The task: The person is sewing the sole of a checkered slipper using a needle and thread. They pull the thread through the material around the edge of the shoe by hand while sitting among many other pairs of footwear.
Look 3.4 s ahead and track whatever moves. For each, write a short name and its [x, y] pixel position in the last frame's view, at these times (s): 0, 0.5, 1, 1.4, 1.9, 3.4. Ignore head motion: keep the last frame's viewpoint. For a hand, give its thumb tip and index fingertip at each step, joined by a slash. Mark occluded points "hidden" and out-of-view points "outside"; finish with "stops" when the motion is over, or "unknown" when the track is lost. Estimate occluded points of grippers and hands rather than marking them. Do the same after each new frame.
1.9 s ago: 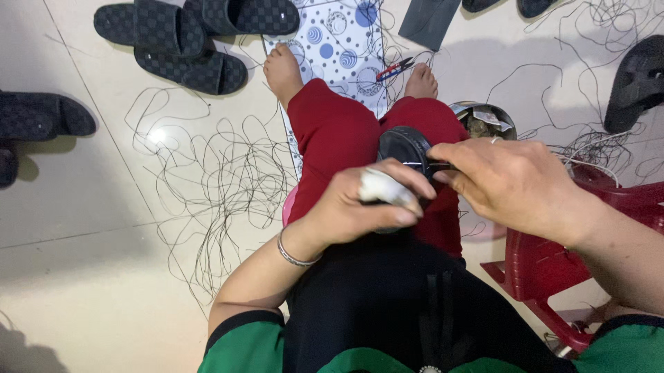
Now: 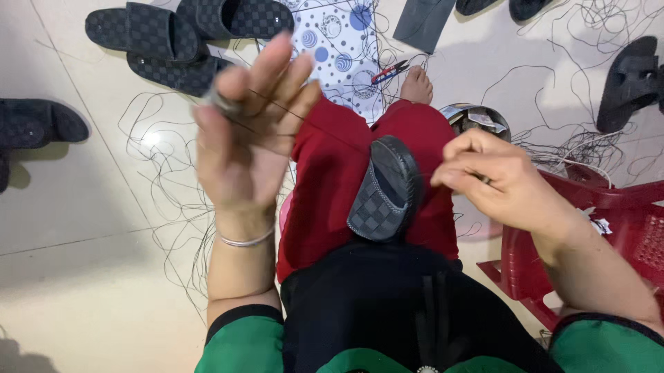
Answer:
black checkered slipper: [386, 190] [386, 190] [426, 198] [382, 187] [386, 191] [395, 179]
sewing awl needle: [479, 178] [489, 196] [490, 215] [469, 194] [440, 203] [478, 205]
black sewing thread: [311, 124] [306, 161] [301, 190] [293, 243] hidden [432, 202]
left hand: [214, 109]/[256, 76] [423, 196]/[416, 145] [189, 209]/[217, 223] [237, 218]/[241, 224] [390, 192]/[401, 161] [391, 208]/[404, 181]
right hand: [442, 180]/[432, 177] [455, 178]/[445, 190] [459, 186]/[486, 159] [430, 187]/[460, 146] [446, 214]/[421, 201] [500, 226]/[464, 195]

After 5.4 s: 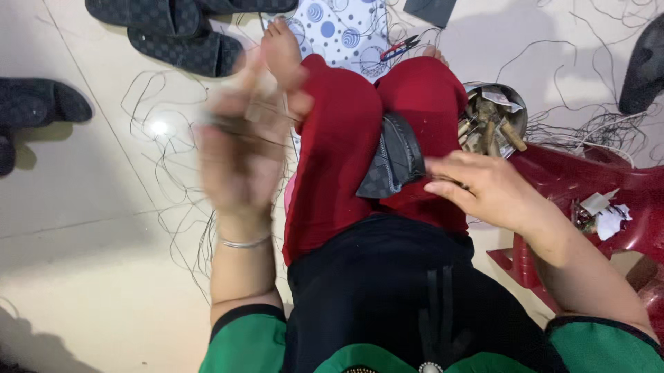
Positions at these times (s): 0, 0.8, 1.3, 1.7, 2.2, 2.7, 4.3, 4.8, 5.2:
black checkered slipper: [392, 155] [392, 155] [398, 152] [401, 147] [399, 149] [405, 147] [399, 154] stops
sewing awl needle: [454, 182] [506, 142] [456, 160] [423, 158] [425, 163] [473, 168] hidden [488, 106] [491, 132]
black sewing thread: [290, 145] [297, 153] hidden hidden hidden [432, 165] hidden [343, 134] [313, 148]
left hand: [206, 132]/[251, 88] [204, 132]/[247, 141] [403, 172]/[385, 117] [408, 177]/[400, 137] [392, 173]/[394, 160] [408, 168]/[405, 129] [371, 199]/[377, 207] [250, 75]/[285, 76] [234, 116]/[238, 128]
right hand: [434, 186]/[427, 153] [494, 156]/[485, 109] [475, 196]/[434, 158] [426, 164]/[431, 147] [428, 164]/[427, 151] [454, 174]/[447, 174] [601, 84]/[611, 71] [461, 117]/[466, 154] [488, 157]/[470, 107]

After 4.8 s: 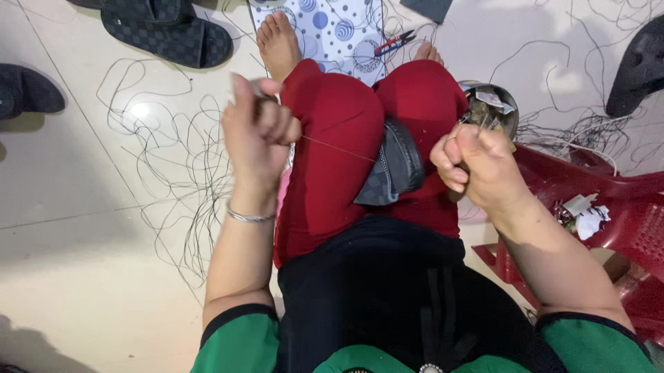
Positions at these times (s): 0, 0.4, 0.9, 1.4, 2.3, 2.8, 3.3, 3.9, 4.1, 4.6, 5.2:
black checkered slipper: [392, 163] [392, 163] [405, 162] [401, 159] [407, 165] [395, 165] [395, 165] [402, 170] [392, 181] [406, 169] [403, 170]
sewing awl needle: [488, 126] [490, 155] [454, 169] [430, 170] [485, 177] [470, 178] [459, 180] [493, 187] [478, 178] [463, 231] [452, 205]
black sewing thread: [337, 148] [305, 155] hidden hidden [451, 171] [412, 189] [364, 162] [344, 181] [340, 185] [334, 192] hidden
left hand: [238, 82]/[277, 85] [220, 120]/[225, 134] [417, 184]/[398, 131] [398, 192]/[388, 181] [394, 170]/[404, 139] [387, 208]/[393, 181] [294, 167]/[335, 159] [411, 185]/[397, 138] [333, 172]/[339, 171] [195, 187]/[216, 195] [421, 226]/[413, 155]
right hand: [460, 136]/[463, 173] [485, 177]/[470, 129] [475, 186]/[432, 163] [433, 176]/[442, 161] [470, 184]/[459, 185] [448, 166]/[462, 163] [446, 179]/[429, 148] [462, 171]/[454, 194] [419, 181]/[431, 132] [437, 207]/[466, 181] [458, 213]/[432, 201]

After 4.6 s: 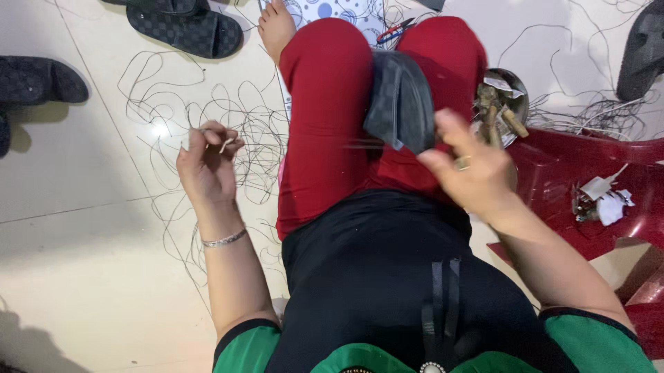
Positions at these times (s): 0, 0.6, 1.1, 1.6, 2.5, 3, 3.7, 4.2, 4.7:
black checkered slipper: [400, 102] [397, 98] [394, 90] [392, 99] [396, 88] [396, 88] [396, 88] [396, 88] [402, 90]
sewing awl needle: [462, 163] [449, 137] [420, 134] [424, 139] [433, 169] [454, 159] [496, 140] [457, 143] [427, 140]
black sewing thread: [332, 144] hidden hidden hidden [403, 148] hidden hidden [336, 137] [333, 138]
left hand: [196, 130]/[216, 141] [417, 157]/[405, 83] [413, 150]/[407, 97] [395, 150]/[402, 131] [398, 153]/[399, 121] [341, 112]/[378, 109] [429, 163]/[418, 120] [281, 89]/[266, 97] [423, 150]/[410, 87]
right hand: [434, 144]/[461, 105] [456, 149]/[427, 132] [425, 141]/[430, 125] [431, 138]/[428, 128] [420, 158]/[418, 139] [463, 135]/[466, 95] [458, 136]/[455, 119] [464, 162]/[436, 141] [437, 151]/[445, 132]

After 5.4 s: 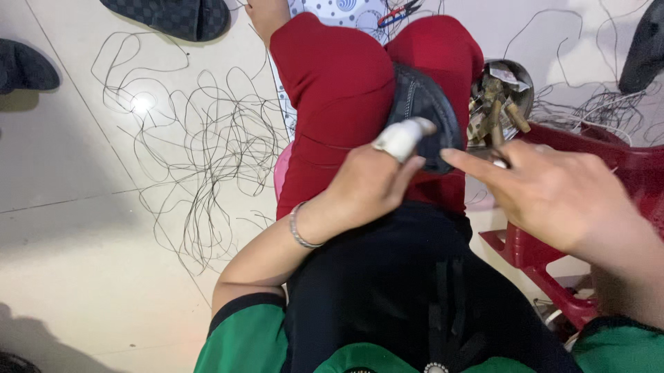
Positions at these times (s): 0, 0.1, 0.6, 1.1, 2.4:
sewing awl needle: [486, 157] [548, 178] [506, 215] hidden [470, 153]
black sewing thread: [332, 155] [475, 168] [455, 191] hidden [336, 150]
left hand: [415, 163]/[425, 127] [399, 152]/[402, 116] [386, 152]/[394, 139] [362, 193]/[355, 198] [230, 87]/[215, 72]
right hand: [506, 180]/[461, 151] [553, 190]/[531, 138] [469, 214]/[447, 201] outside [481, 172]/[448, 148]

